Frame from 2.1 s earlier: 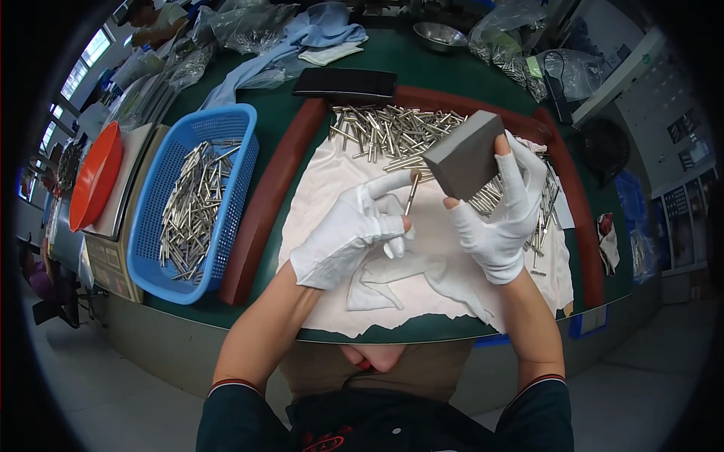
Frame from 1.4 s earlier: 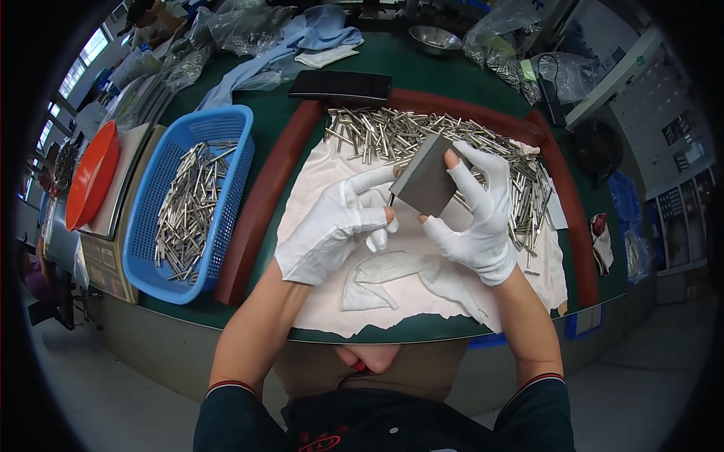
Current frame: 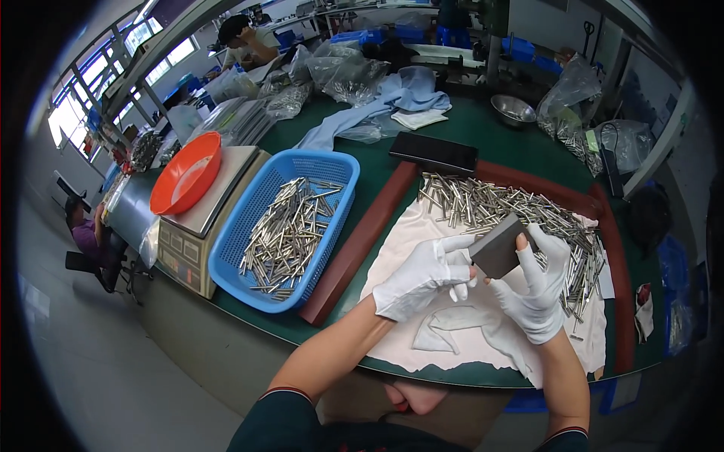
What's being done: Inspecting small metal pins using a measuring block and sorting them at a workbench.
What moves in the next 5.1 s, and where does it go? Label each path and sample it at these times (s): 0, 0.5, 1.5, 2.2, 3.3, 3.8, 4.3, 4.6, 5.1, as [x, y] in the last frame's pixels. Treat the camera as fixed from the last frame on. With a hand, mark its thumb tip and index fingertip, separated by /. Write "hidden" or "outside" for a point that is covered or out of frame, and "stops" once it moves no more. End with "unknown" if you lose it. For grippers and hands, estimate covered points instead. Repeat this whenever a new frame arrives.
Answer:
dark gray rectangular block: [499, 246] [500, 247] [494, 245] [495, 241] [502, 249] [503, 247] [527, 238] [511, 244] [501, 245]
left hand: [471, 270]/[479, 246] [470, 273]/[480, 247] [473, 277]/[477, 246] [473, 282]/[482, 246] [471, 286]/[482, 250] [471, 277]/[478, 240] [468, 280]/[482, 248] [455, 271]/[474, 237] [468, 276]/[482, 248]
right hand: [494, 279]/[518, 233] [493, 280]/[517, 236] [490, 275]/[509, 234] [493, 276]/[515, 221] [495, 281]/[513, 228] [496, 280]/[517, 226] [504, 273]/[542, 221] [502, 277]/[527, 224] [493, 279]/[514, 226]

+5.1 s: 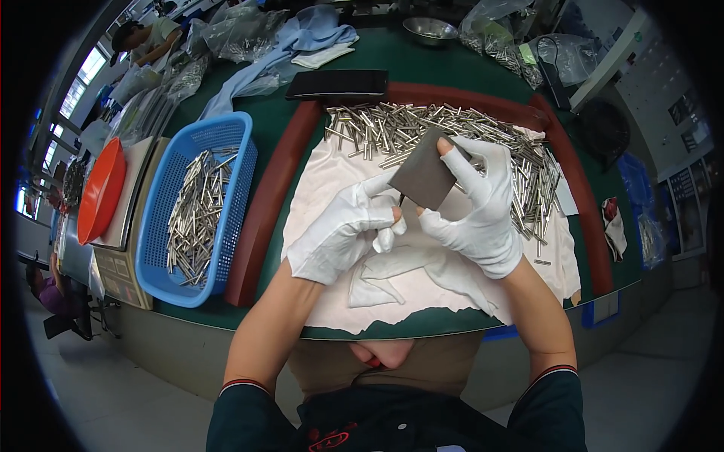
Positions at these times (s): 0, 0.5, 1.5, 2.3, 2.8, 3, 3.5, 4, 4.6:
dark gray rectangular block: [427, 168] [425, 170] [438, 169] [421, 171] [462, 151] [448, 163] [440, 169] [436, 170] [431, 170]
left hand: [392, 212]/[407, 177] [395, 218]/[413, 188] [375, 211]/[401, 171] [390, 211]/[408, 185] [384, 216]/[404, 177] [378, 214]/[404, 174] [380, 215]/[405, 176] [378, 211]/[401, 173] [383, 215]/[399, 168]
right hand: [426, 210]/[437, 143] [428, 210]/[438, 145] [437, 207]/[453, 139] [427, 208]/[436, 144] [450, 190]/[485, 125] [444, 202]/[464, 133] [438, 209]/[452, 140] [441, 209]/[450, 140] [439, 206]/[444, 139]

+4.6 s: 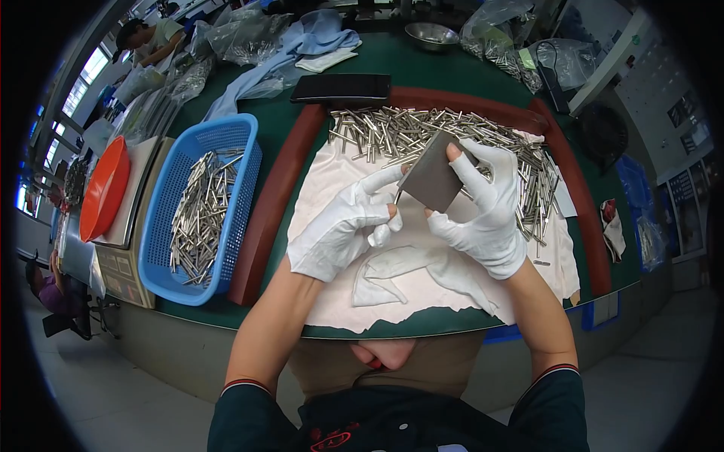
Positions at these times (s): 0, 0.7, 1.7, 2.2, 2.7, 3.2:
dark gray rectangular block: [433, 172] [429, 173] [423, 180] [425, 179] [459, 154] [470, 145]
small metal pin: [399, 192] [398, 196] [395, 204] [397, 203] [400, 188] [386, 169]
left hand: [387, 215]/[402, 170] [392, 216]/[401, 174] [392, 220]/[396, 178] [392, 222]/[396, 181] [388, 205]/[381, 165] [374, 184]/[381, 170]
right hand: [440, 207]/[446, 142] [439, 208]/[439, 144] [435, 218]/[429, 155] [433, 220]/[427, 155] [448, 194]/[474, 131] [460, 180]/[490, 124]

